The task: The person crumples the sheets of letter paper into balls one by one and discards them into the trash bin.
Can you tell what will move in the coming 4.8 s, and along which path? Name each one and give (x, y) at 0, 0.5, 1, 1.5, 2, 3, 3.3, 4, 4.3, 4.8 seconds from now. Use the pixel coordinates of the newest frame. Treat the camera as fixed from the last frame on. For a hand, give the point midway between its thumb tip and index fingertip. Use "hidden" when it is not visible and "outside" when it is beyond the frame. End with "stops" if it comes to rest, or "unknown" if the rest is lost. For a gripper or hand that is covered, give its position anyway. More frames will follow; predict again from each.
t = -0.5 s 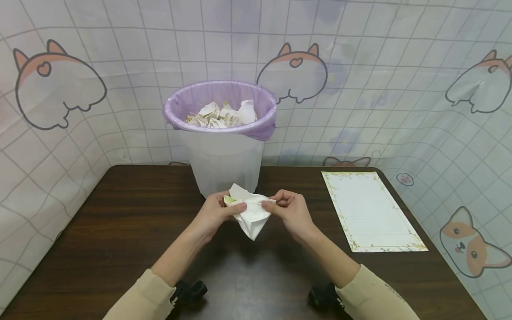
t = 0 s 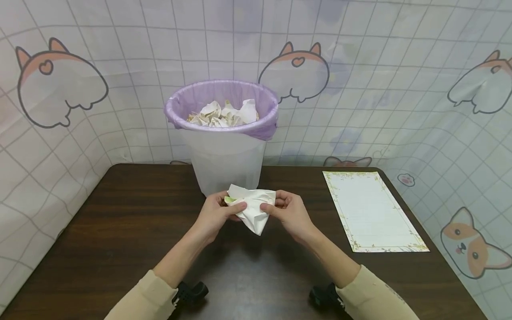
crumpled white letter paper with floral border: (252, 208) (250, 200) (251, 198) (252, 198) (251, 193) (254, 197) (252, 203) (253, 204) (252, 203) (250, 209)
left hand: (245, 200) (244, 196) (244, 196) (248, 197) (245, 193) (250, 193) (252, 192) (250, 198) (243, 196) (243, 201)
right hand: (261, 202) (259, 204) (255, 207) (255, 205) (263, 194) (256, 199) (256, 205) (260, 202) (266, 211) (260, 215)

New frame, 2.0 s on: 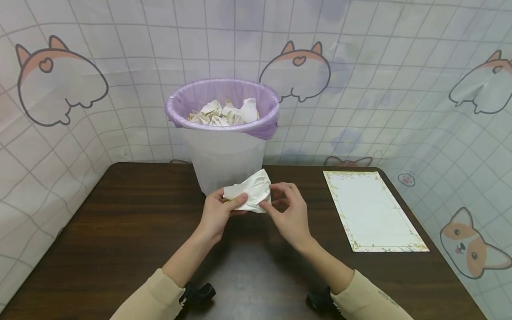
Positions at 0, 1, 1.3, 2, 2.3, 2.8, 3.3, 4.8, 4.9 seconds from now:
crumpled white letter paper with floral border: (251, 193) (254, 196) (252, 203) (253, 204) (252, 202) (251, 209) (252, 208) (256, 208) (257, 207)
left hand: (245, 192) (250, 192) (252, 192) (251, 197) (244, 195) (244, 201) (248, 204) (252, 201) (249, 200)
right hand: (263, 194) (257, 199) (257, 204) (261, 201) (266, 210) (260, 214) (260, 214) (262, 204) (263, 202)

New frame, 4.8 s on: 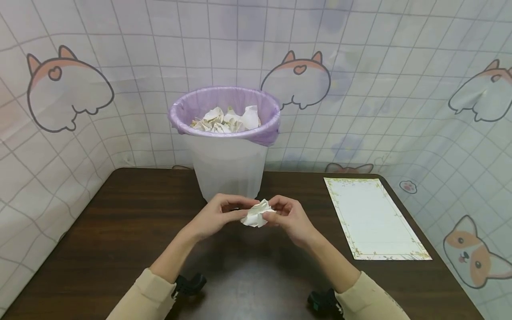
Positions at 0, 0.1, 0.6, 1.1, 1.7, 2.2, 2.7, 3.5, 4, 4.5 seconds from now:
crumpled white letter paper with floral border: (257, 214) (258, 213) (256, 214) (258, 213) (254, 210) (255, 204) (257, 201) (258, 200) (265, 197) (273, 190)
left hand: (253, 207) (250, 206) (252, 214) (253, 216) (250, 206) (253, 202) (254, 200) (249, 199) (208, 167) (177, 122)
right hand: (263, 211) (264, 208) (263, 209) (261, 210) (257, 205) (258, 202) (258, 199) (261, 197) (268, 194) (275, 187)

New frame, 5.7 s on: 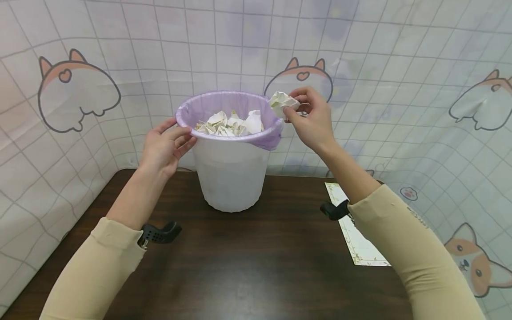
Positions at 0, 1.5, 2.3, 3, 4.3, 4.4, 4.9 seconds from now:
white letter paper sheet with floral border: (361, 236) (361, 236) (372, 222) (366, 225) (328, 243) (326, 245) (317, 250)
left hand: (187, 124) (186, 124) (180, 134) (208, 194) (248, 228) (250, 226) (256, 224)
right hand: (285, 106) (334, 166) (368, 205) (364, 217) (325, 228) (323, 230) (315, 234)

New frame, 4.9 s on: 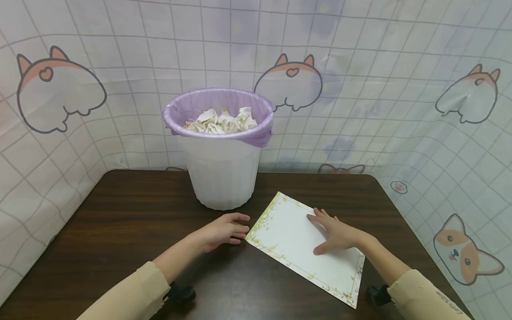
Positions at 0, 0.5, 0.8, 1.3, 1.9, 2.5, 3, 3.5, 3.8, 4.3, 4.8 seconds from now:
white letter paper sheet with floral border: (306, 244) (302, 250) (295, 255) (283, 254) (265, 250) (260, 241) (263, 243) (258, 239) (263, 242) (260, 242) (266, 239)
left hand: (249, 221) (251, 223) (252, 225) (243, 231) (223, 230) (212, 231) (216, 235) (228, 231) (236, 230) (233, 229) (238, 221)
right hand: (307, 229) (301, 235) (296, 239) (294, 234) (309, 214) (306, 225) (306, 210) (287, 211) (278, 224) (278, 228) (273, 226)

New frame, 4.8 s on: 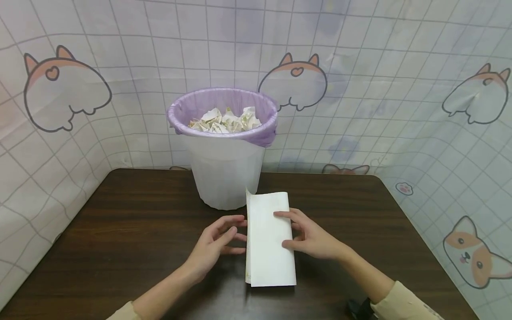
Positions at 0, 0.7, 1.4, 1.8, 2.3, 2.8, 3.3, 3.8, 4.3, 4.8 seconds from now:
white letter paper sheet with floral border: (270, 239) (266, 235) (261, 231) (257, 229) (257, 229) (256, 230) (264, 230) (266, 226) (258, 216) (261, 221)
left hand: (242, 221) (251, 222) (248, 218) (241, 212) (241, 212) (248, 216) (254, 223) (264, 228) (253, 214) (256, 215)
right hand: (276, 226) (266, 224) (262, 224) (268, 225) (269, 236) (262, 238) (264, 229) (266, 226) (260, 220) (261, 218)

